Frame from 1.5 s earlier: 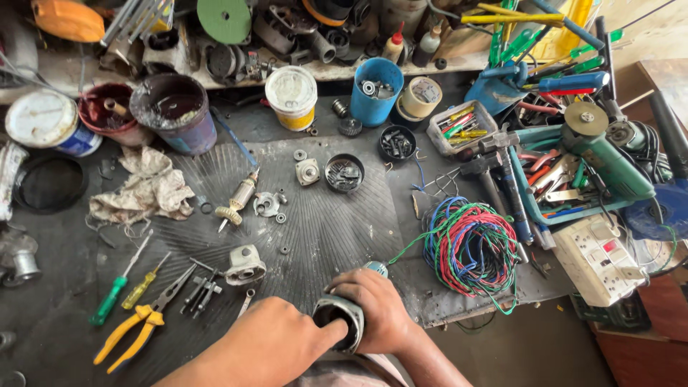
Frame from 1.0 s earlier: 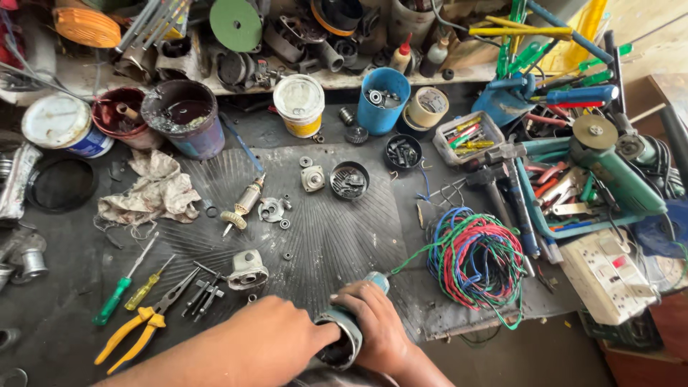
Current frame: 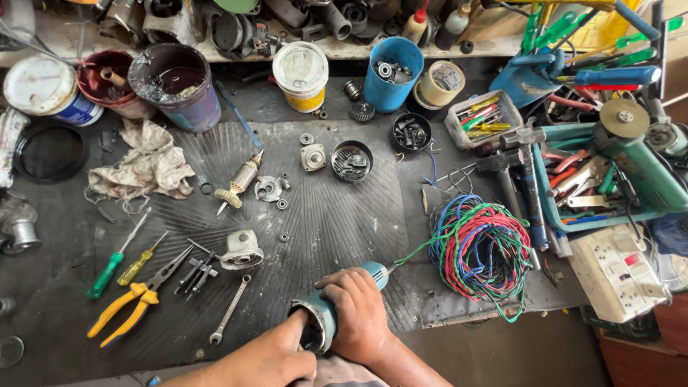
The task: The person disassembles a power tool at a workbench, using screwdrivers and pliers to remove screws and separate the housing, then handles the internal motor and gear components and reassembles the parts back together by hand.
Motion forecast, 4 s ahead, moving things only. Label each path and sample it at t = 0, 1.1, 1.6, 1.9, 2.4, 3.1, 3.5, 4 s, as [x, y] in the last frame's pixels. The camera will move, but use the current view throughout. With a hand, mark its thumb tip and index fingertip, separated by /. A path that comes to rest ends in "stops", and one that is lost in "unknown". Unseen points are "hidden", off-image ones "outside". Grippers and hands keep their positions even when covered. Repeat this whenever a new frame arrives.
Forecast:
teal angle grinder motor housing: [331, 309] [335, 310] [346, 310] [345, 317] [353, 306] [345, 287] [332, 286] [344, 292]
left hand: [303, 368]/[318, 330] [313, 364]/[336, 329] [295, 364]/[323, 321] [300, 334]/[324, 322] [320, 322]/[321, 320] [320, 332]/[320, 313] [300, 305]/[296, 298] [300, 302]/[294, 295]
right hand: [316, 317]/[327, 290] [317, 317]/[323, 289] [323, 316]/[341, 285] [325, 326]/[336, 293] [335, 328]/[343, 278] [337, 319]/[342, 273] [320, 307]/[329, 263] [317, 313]/[323, 270]

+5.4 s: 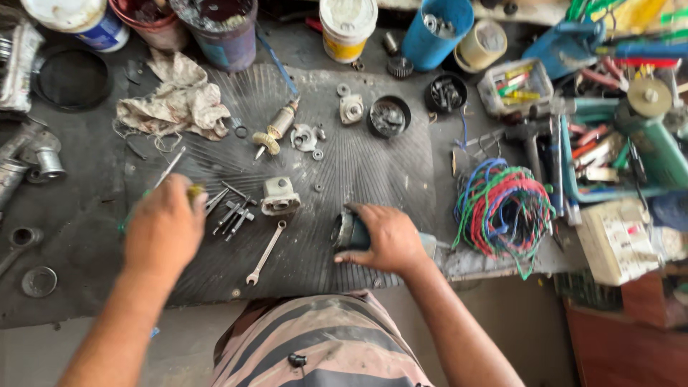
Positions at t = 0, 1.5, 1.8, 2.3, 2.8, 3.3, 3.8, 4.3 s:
small yellow screwdriver: [195, 193] [331, 269] [330, 271] [326, 270] [331, 265] [318, 287] [317, 288] [324, 283]
left hand: [205, 194]/[188, 183] [342, 276]/[345, 274] [338, 275]/[339, 271] [334, 269]/[334, 267] [330, 264]/[342, 273] [318, 275]/[327, 287] [317, 275]/[327, 291] [322, 282]/[333, 292]
right hand: [337, 262]/[352, 203] [337, 262]/[351, 212] [335, 260]/[351, 215] [327, 260]/[354, 219] [337, 256]/[350, 208] [331, 269]/[348, 220] [328, 277]/[348, 216] [332, 278]/[350, 219]

